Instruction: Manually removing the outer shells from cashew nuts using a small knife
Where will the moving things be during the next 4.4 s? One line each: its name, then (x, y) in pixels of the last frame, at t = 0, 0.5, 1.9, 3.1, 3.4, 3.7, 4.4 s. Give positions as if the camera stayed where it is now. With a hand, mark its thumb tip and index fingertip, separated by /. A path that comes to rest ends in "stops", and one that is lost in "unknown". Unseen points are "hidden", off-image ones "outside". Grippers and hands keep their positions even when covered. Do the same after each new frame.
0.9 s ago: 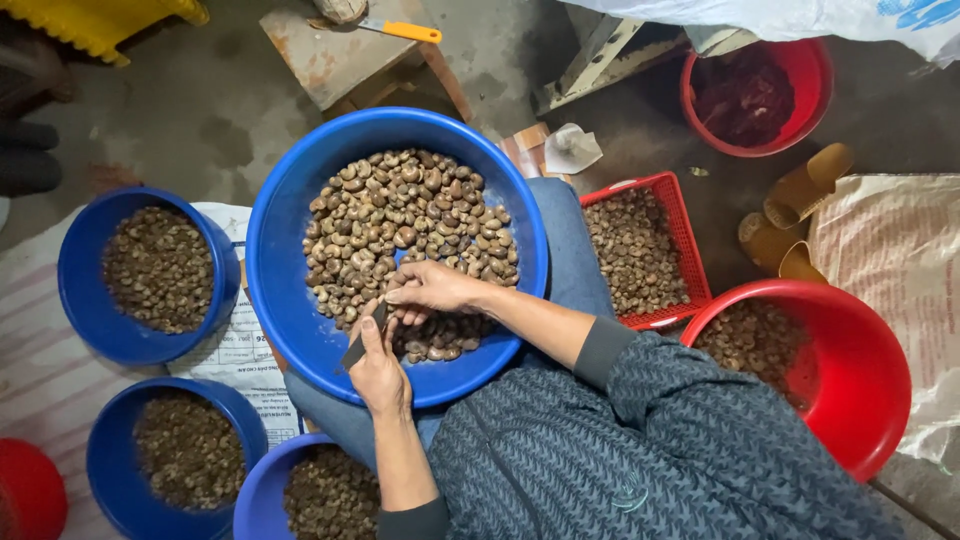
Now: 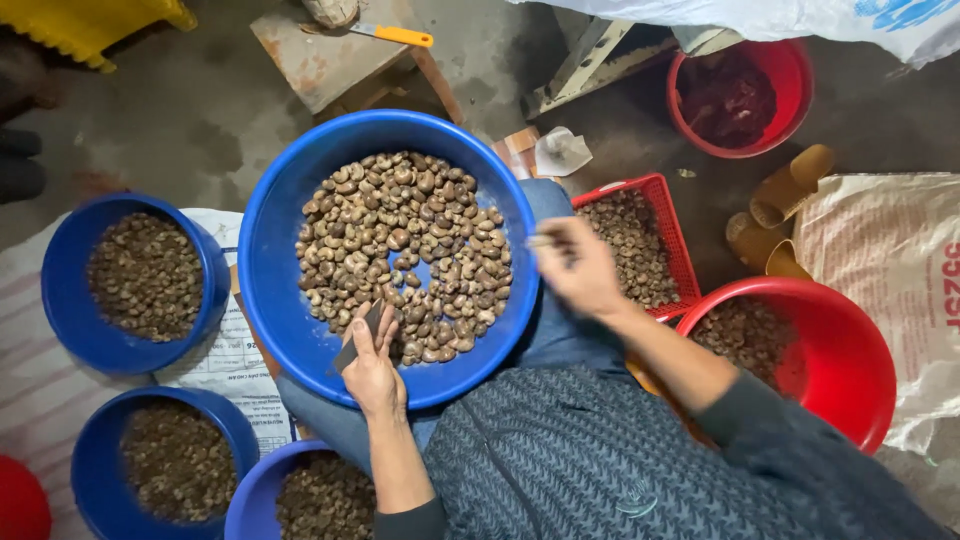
right hand: (534, 249)/(536, 226) (727, 344)/(743, 340) (399, 290)/(393, 286) (372, 296)/(383, 290) (371, 289)/(372, 280) (373, 296)/(371, 288) (376, 299)/(374, 293)

